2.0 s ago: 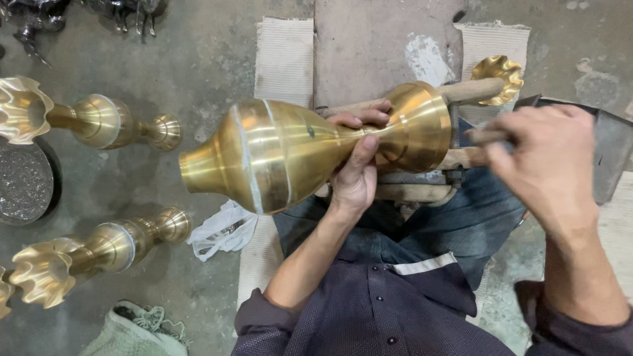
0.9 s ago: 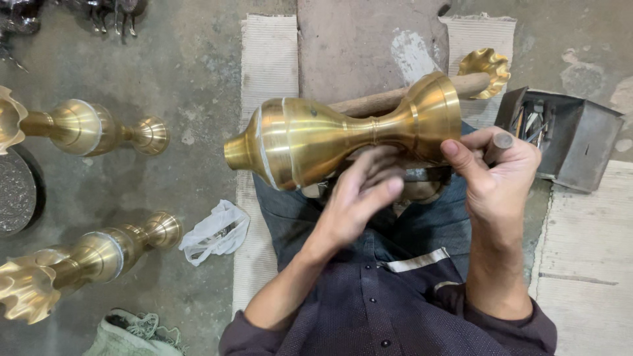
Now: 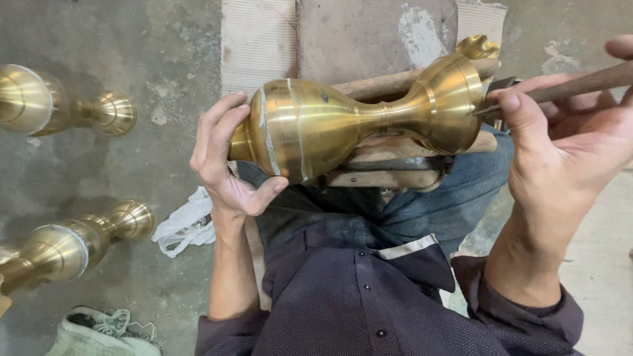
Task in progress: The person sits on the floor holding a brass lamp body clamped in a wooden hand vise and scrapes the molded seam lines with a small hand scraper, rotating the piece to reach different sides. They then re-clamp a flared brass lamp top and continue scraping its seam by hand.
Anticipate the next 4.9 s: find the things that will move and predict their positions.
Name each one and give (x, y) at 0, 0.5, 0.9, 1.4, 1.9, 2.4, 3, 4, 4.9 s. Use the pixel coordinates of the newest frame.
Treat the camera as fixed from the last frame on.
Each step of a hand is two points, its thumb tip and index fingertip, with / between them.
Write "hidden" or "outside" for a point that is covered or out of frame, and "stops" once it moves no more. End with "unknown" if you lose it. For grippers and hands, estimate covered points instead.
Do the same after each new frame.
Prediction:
brass lamp body: (353, 121) (360, 124) (365, 123) stops
metal hand scraper: (564, 90) (590, 82) (559, 91) (563, 92) (558, 92) (556, 93) (553, 94) (556, 94) (565, 82)
left hand: (292, 176)/(246, 108) (312, 190)/(260, 105) (313, 190)/(268, 103) (313, 188)/(271, 102) (310, 183)/(268, 102) (312, 184)/(277, 110) (309, 182)/(279, 108) stops
right hand: (511, 95)/(553, 74) (493, 93)/(512, 74) (494, 104)/(518, 73) (499, 105)/(520, 86) (501, 105)/(518, 100) (498, 105)/(519, 105) (497, 106)/(513, 112) (509, 105)/(529, 99) (513, 99)/(539, 72)

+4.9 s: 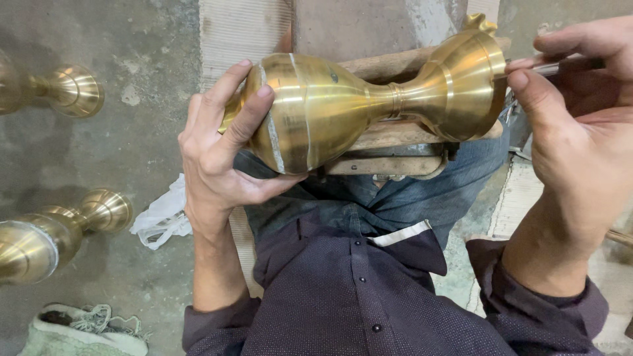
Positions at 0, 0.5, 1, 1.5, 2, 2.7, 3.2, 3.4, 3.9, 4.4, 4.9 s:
metal hand scraper: (572, 65) (565, 68) (561, 70) (561, 73) (559, 78) (557, 79) (556, 80) (557, 78) (549, 92) stops
left hand: (306, 165)/(272, 89) (305, 168)/(272, 89) (305, 165)/(271, 88) (310, 168)/(267, 86) (310, 171)/(261, 77) (308, 168)/(251, 60) (308, 173)/(265, 94) (288, 167)/(245, 56) (290, 172)/(258, 69) (318, 160)/(312, 82) (315, 150)/(309, 84)
right hand: (516, 82)/(547, 53) (509, 84)/(551, 46) (508, 82)/(547, 65) (507, 83)/(548, 75) (511, 98)/(546, 83) (507, 96)/(548, 84) (506, 101)/(544, 95) (506, 100)/(546, 86) (504, 107)/(542, 96) (501, 107)/(536, 103) (501, 101)/(537, 100)

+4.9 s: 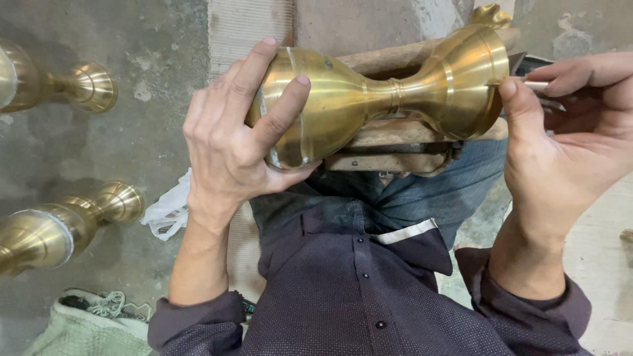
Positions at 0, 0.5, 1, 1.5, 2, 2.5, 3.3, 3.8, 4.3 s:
brass lamp body: (363, 98) (363, 98) (362, 97) (353, 92) (354, 90) (353, 92) (351, 93) stops
metal hand scraper: (560, 88) (555, 92) (553, 90) (548, 82) (551, 85) (550, 88) (547, 90) stops
left hand: (317, 146)/(308, 80) (314, 148)/(305, 78) (350, 160)/(326, 70) (417, 46)/(401, 72) (398, 57)/(403, 75) (413, 70)/(409, 76) (398, 50)/(400, 69) (402, 55)/(400, 57) (398, 46)/(401, 68)
right hand: (511, 97)/(548, 96) (508, 105)/(543, 106) (504, 102)/(541, 106) (504, 98)/(536, 100) (504, 101)/(534, 106) (504, 103)/(535, 113) (500, 104)/(536, 109) stops

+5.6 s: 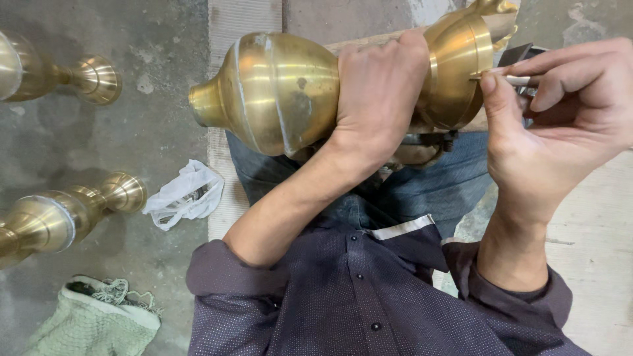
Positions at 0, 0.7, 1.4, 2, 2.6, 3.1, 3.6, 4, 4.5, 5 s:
left hand: (408, 57)/(404, 58) (393, 40)/(392, 61) (397, 43)/(393, 54) (406, 69)/(402, 70) (391, 37)/(391, 50) (412, 66)/(403, 55) (391, 41)/(392, 61) (411, 71)/(410, 62) (390, 43)/(393, 63) (407, 69)/(408, 63)
right hand: (492, 93)/(531, 104) (487, 84)/(531, 96) (485, 78)/(530, 95) (486, 90)/(527, 110) (484, 91)/(526, 101) (488, 91)/(528, 104) (487, 90)/(529, 107) (484, 89)/(528, 106) (486, 86)/(529, 108) (489, 83)/(533, 95)

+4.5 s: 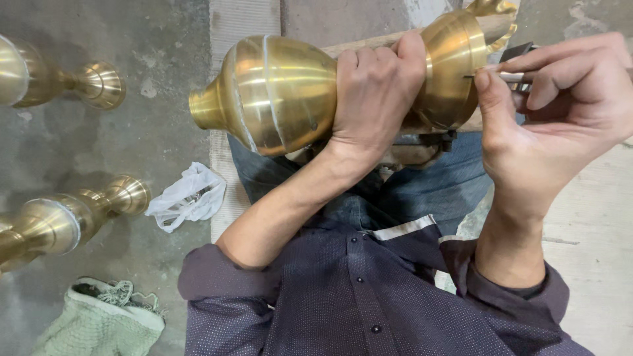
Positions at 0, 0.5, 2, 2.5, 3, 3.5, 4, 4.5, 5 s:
brass lamp body: (338, 89) (341, 86) (343, 85) (347, 83) (346, 82) (347, 84) (349, 84) (346, 85) (352, 86)
metal hand scraper: (535, 77) (537, 73) (544, 69) (546, 71) (546, 71) (547, 75) (551, 81) (552, 97) (554, 121)
left hand: (389, 44)/(392, 64) (407, 69)/(407, 63) (393, 47)/(396, 60) (417, 68)/(413, 59) (393, 46)/(397, 63) (404, 57)/(404, 59) (408, 41)/(408, 36) (300, 96)/(216, 29) (219, 104)/(217, 61)
right hand: (485, 85)/(528, 107) (488, 83)/(532, 94) (495, 87)/(535, 94) (500, 89)/(542, 96) (497, 88)/(539, 98) (500, 90)/(546, 99) (503, 86)/(541, 96) (504, 95)/(538, 113) (494, 113)/(522, 106)

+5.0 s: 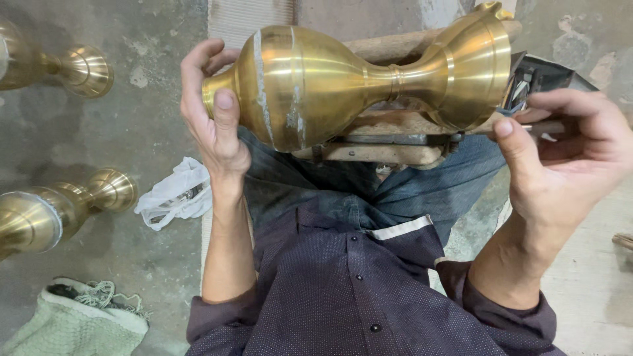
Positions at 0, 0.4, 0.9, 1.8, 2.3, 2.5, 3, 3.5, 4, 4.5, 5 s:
metal hand scraper: (554, 127) (512, 122) (533, 112) (557, 99) (555, 100) (540, 108) (545, 105) (544, 99) (545, 100) (547, 95) (547, 91)
left hand: (224, 97)/(219, 52) (201, 90)/(229, 75) (210, 84)/(230, 69) (392, 94)/(397, 56) (410, 49)/(399, 62) (409, 49)/(400, 66) (409, 47)/(405, 67) (409, 52)/(407, 70) (410, 52)/(410, 69) (419, 79)/(417, 81) (416, 40)/(412, 58)
right hand: (496, 118)/(523, 111) (483, 98)/(489, 132) (517, 81)/(535, 70) (506, 105)/(537, 83) (510, 105)/(540, 85) (512, 104)/(528, 98) (505, 99)/(522, 111) (504, 103)/(521, 108) (506, 105)/(523, 114) (507, 102)/(526, 107) (509, 101)/(523, 106)

